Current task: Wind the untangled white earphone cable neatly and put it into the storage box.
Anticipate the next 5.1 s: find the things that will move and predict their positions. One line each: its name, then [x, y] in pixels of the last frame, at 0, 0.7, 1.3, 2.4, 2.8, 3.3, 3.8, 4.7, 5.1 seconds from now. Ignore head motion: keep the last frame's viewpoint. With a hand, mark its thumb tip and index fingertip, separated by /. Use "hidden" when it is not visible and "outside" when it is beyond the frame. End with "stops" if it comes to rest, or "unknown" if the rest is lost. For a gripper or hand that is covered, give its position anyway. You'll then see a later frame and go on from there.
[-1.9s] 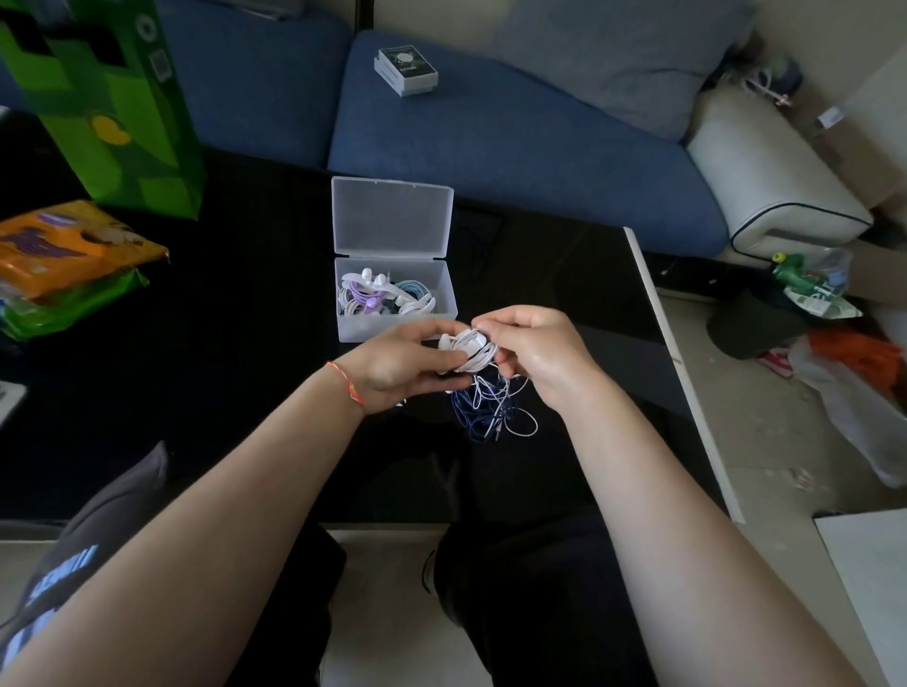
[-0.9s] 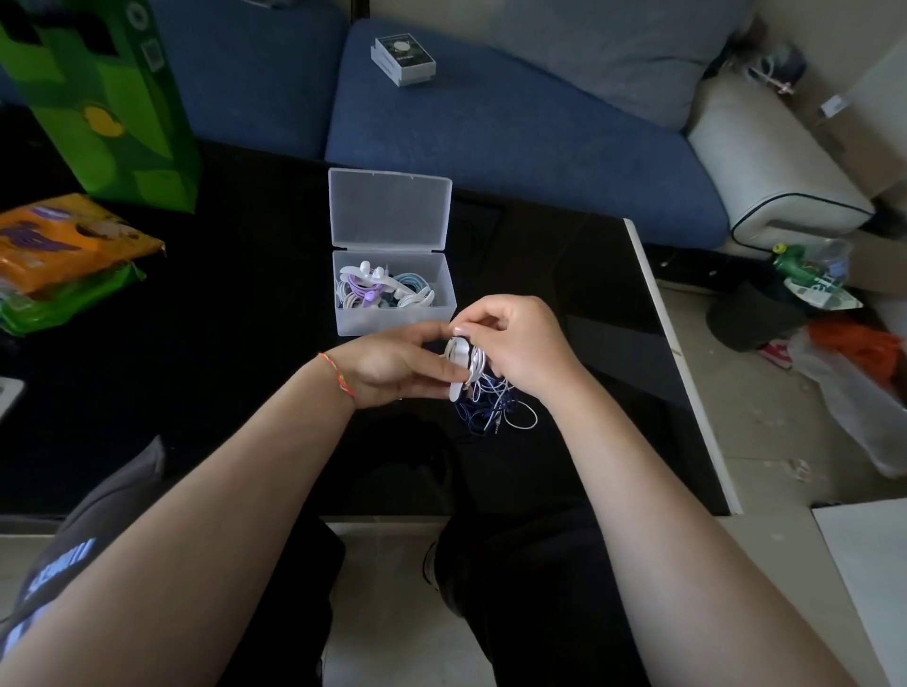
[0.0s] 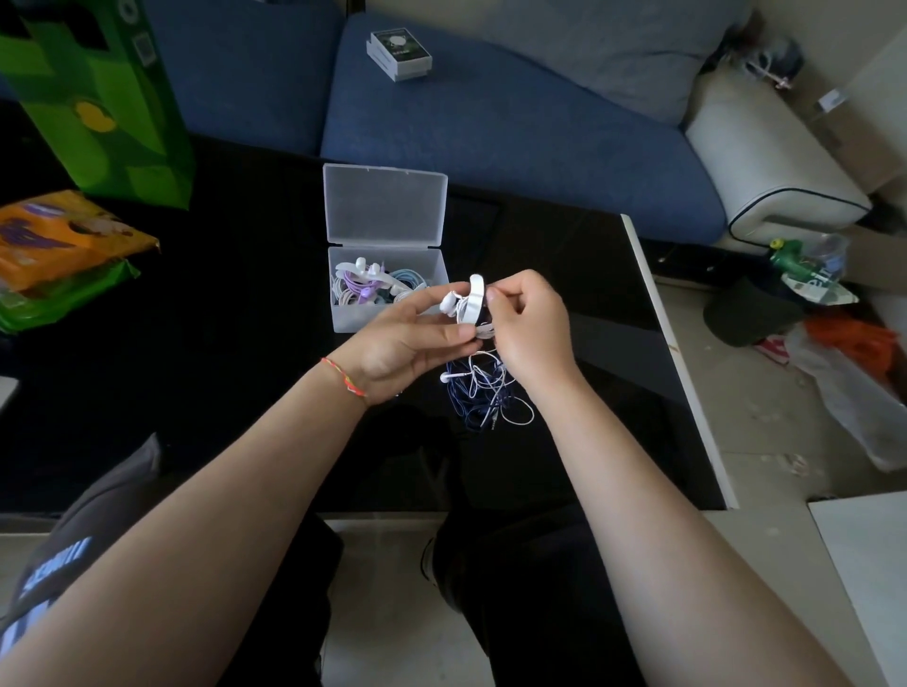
coiled white earphones with clip: [469, 305] [470, 303] [471, 312] [466, 328] [459, 330] [451, 328] [450, 328] [446, 330] [440, 325]
left hand: [470, 335]/[477, 290] [500, 370]/[489, 308] [481, 350]/[481, 303] [446, 352]/[448, 310] [456, 321]/[464, 332] [450, 303]/[468, 319] [453, 320]/[463, 325] [457, 302]/[463, 308] [434, 292]/[456, 295]
right hand: [494, 289]/[487, 293] [500, 278]/[494, 280] [494, 286]/[487, 288] [478, 316]/[477, 312] [471, 310]/[471, 304] [468, 312]/[462, 297] [476, 316]/[463, 309] [473, 305]/[463, 310] [473, 311]/[468, 316]

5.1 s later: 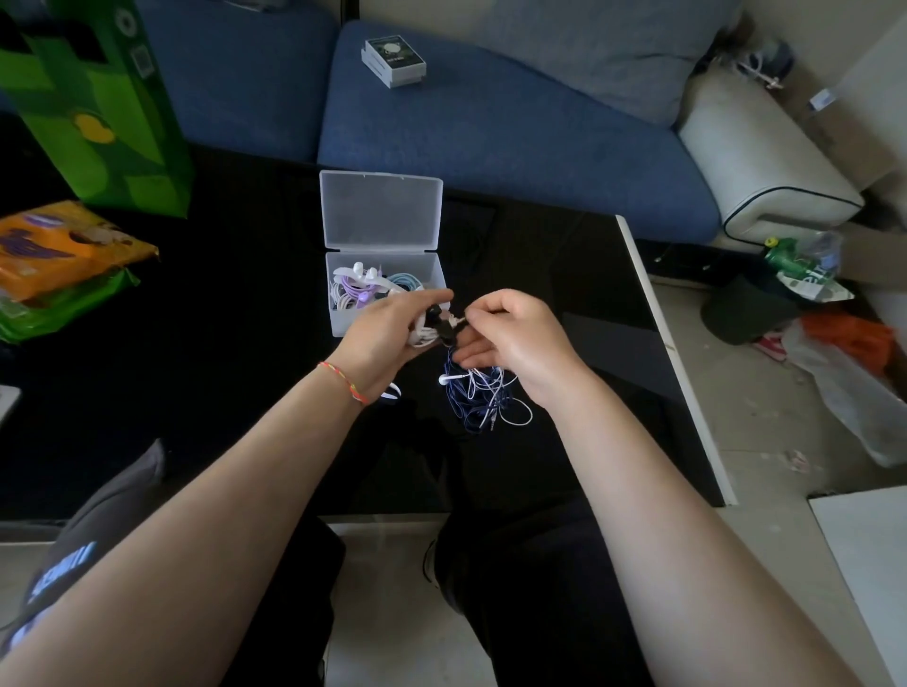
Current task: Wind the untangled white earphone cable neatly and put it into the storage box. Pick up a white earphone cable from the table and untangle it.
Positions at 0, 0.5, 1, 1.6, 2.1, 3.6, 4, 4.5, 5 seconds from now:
coiled white earphones with clip: [437, 327] [438, 312] [436, 300] [365, 285] [374, 283] [398, 292] stops
loose white earphone cable: [486, 388] [486, 388] [486, 388] [486, 388] [486, 388] [485, 347] [480, 346] [473, 355] [472, 372]
left hand: [431, 296]/[452, 298] [418, 308]/[434, 279] [384, 286]/[400, 284] [349, 319]/[351, 278] [380, 332]/[383, 282] [463, 370]/[468, 364] [452, 319]/[455, 326] [484, 331]/[501, 301] [478, 326]/[484, 342]
right hand: [469, 313]/[464, 318] [462, 328]/[453, 323] [473, 318]/[463, 314] [404, 283]/[392, 282] [422, 287]/[408, 278] [510, 293]/[505, 298] [552, 317]/[547, 325] [510, 295]/[503, 300] [574, 299]/[562, 303]

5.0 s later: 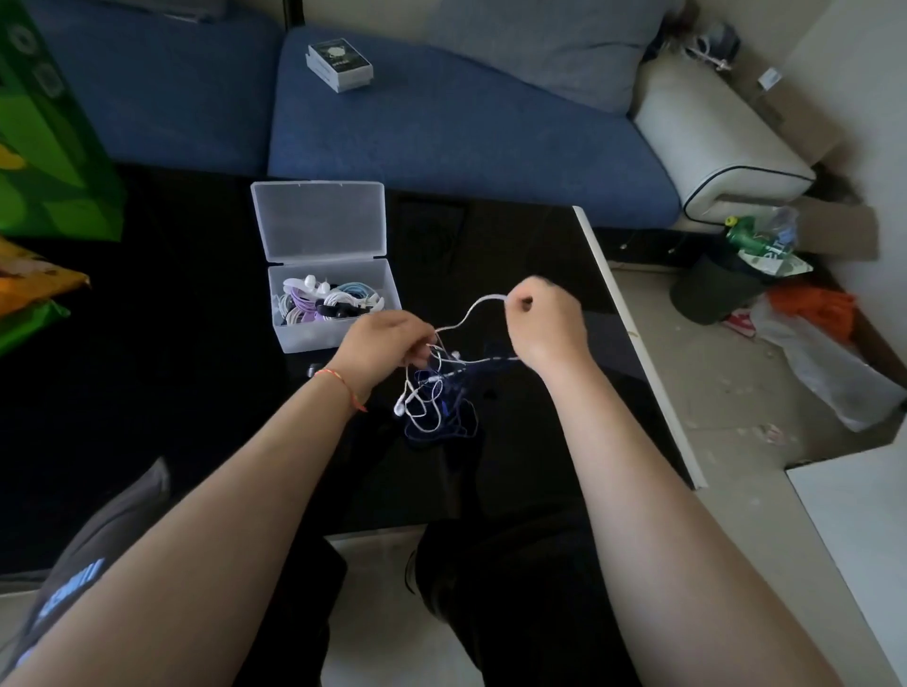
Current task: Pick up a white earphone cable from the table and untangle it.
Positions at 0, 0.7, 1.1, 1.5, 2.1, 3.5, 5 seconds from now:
loose white earphone cable: [435, 375] [430, 368] [425, 368] [447, 355] [433, 339] [416, 336] [409, 403]
dark blue earphone cable: [441, 407] [448, 404] [449, 400] [450, 399] [442, 396] [441, 382] [444, 394]
left hand: [426, 330]/[432, 346] [421, 289]/[437, 301] [431, 348]/[435, 315] [434, 330]/[443, 315] [436, 297]/[444, 300] [354, 338]/[371, 320] [442, 354]/[448, 344]
right hand: [521, 295]/[510, 300] [443, 357]/[453, 343] [453, 332]/[440, 329] [488, 297]/[468, 284] [525, 331]/[514, 326] [535, 289]/[525, 284] [443, 330]/[467, 355]

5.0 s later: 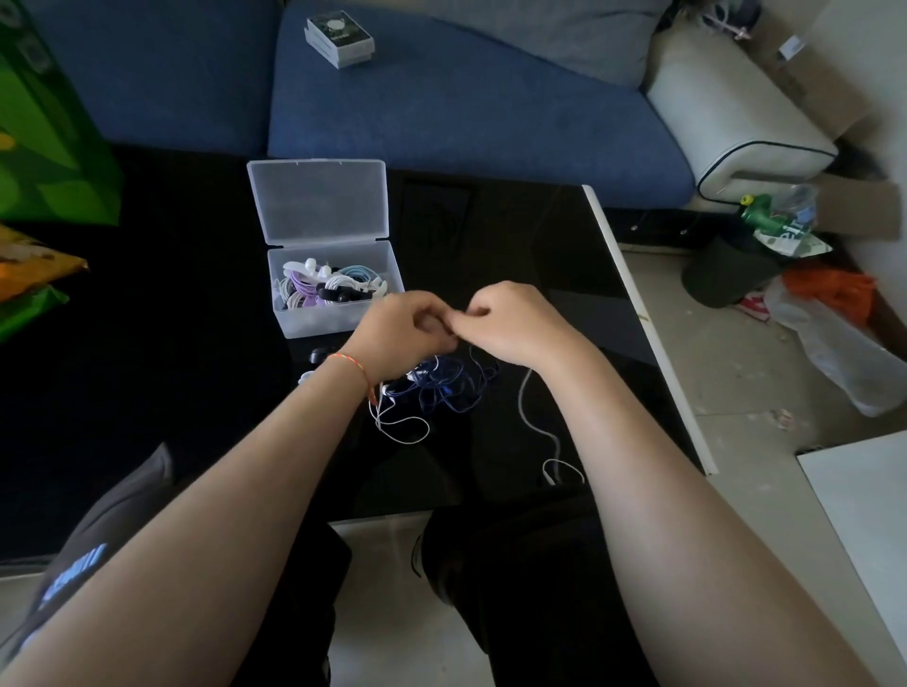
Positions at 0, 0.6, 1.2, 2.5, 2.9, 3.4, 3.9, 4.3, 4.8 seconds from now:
loose white earphone cable: [414, 390] [483, 360] [453, 390] [496, 393] [494, 400] [493, 398] [486, 402] [489, 381] [485, 387]
dark blue earphone cable: [449, 380] [464, 367] [460, 366] [428, 365] [426, 357] [437, 351] [441, 363] [436, 370] [429, 390]
left hand: [447, 339]/[453, 328] [448, 320]/[459, 304] [455, 308]/[460, 308] [453, 328]/[452, 329] [436, 312]/[449, 307] [450, 309]/[458, 306] [446, 314]/[451, 304] [429, 347]/[440, 339] [450, 348]/[463, 340]
right hand: [447, 314]/[472, 340] [492, 285]/[483, 295] [507, 306]/[512, 274] [482, 307]/[456, 294] [486, 313]/[484, 297] [484, 314]/[474, 297] [480, 320]/[479, 331] [506, 258]/[489, 265] [488, 298]/[468, 302]

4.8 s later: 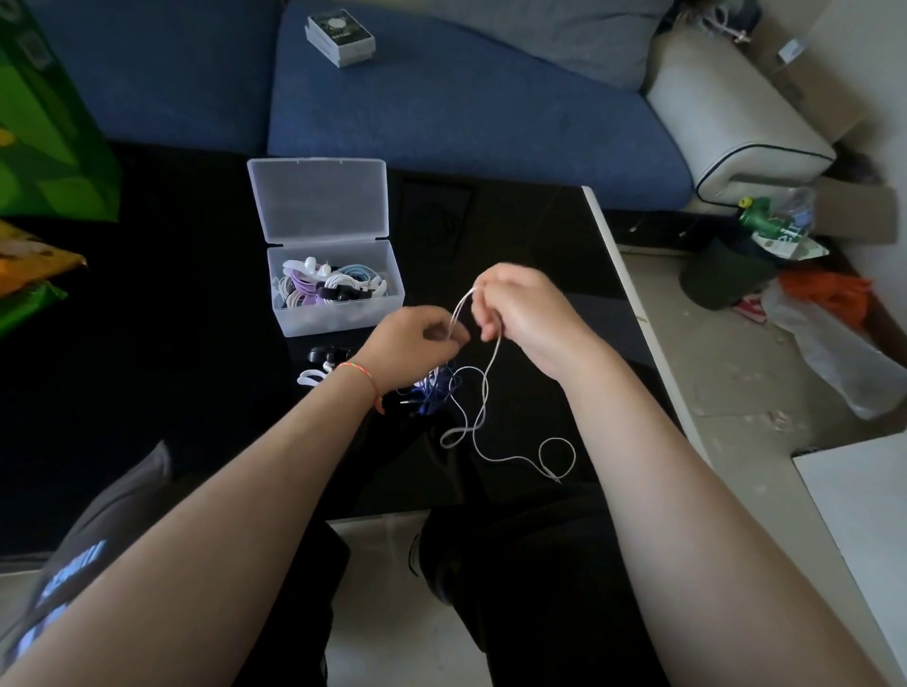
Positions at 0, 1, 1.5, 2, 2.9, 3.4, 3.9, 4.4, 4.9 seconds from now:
dark blue earphone cable: [428, 390] [427, 361] [419, 363] [400, 352] [403, 357] [407, 366] [422, 352] stops
left hand: [449, 348]/[462, 339] [424, 341]/[424, 313] [416, 325]/[431, 321] [380, 279]/[395, 267] [420, 343]/[424, 322] [439, 321]/[443, 330] [427, 319]/[434, 316] [427, 304]/[437, 305] [425, 313]/[435, 323]
right hand: [488, 298]/[468, 302] [494, 256]/[482, 277] [510, 271]/[496, 275] [544, 267]/[541, 277] [529, 256]/[513, 251] [459, 312]/[448, 288] [466, 308]/[453, 313] [443, 305]/[450, 318] [455, 299]/[458, 312]

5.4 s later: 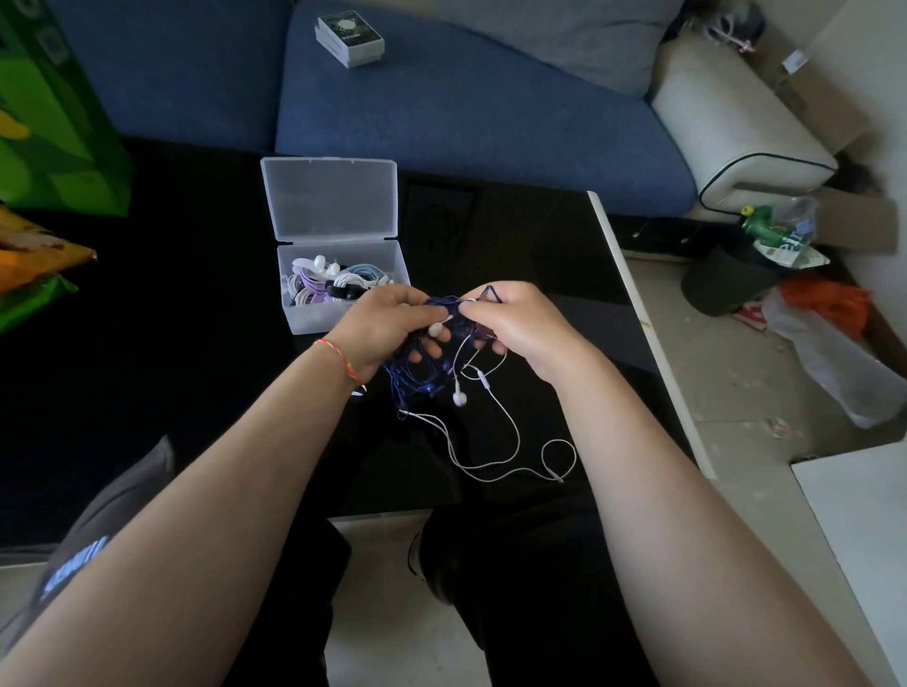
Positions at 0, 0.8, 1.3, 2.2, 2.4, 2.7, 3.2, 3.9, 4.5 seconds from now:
loose white earphone cable: [490, 395] [489, 396] [489, 397] [470, 401] [475, 396] [475, 398] [478, 396] [481, 396] [487, 393]
dark blue earphone cable: [429, 351] [434, 349] [434, 349] [440, 330] [437, 332] [433, 339] [431, 336] [426, 348] [428, 349]
left hand: [443, 312]/[442, 314] [440, 307]/[453, 311] [449, 309]/[459, 310] [449, 296]/[452, 297] [440, 285]/[442, 298] [444, 307]/[443, 306] [442, 308]/[441, 301] [451, 307]/[446, 318] [442, 289]/[443, 309]
right hand: [467, 305]/[453, 311] [473, 306]/[461, 314] [477, 309]/[467, 318] [486, 300]/[458, 292] [471, 305]/[453, 300] [475, 312]/[461, 307] [483, 305]/[464, 304] [479, 296]/[463, 293] [478, 295]/[463, 285]

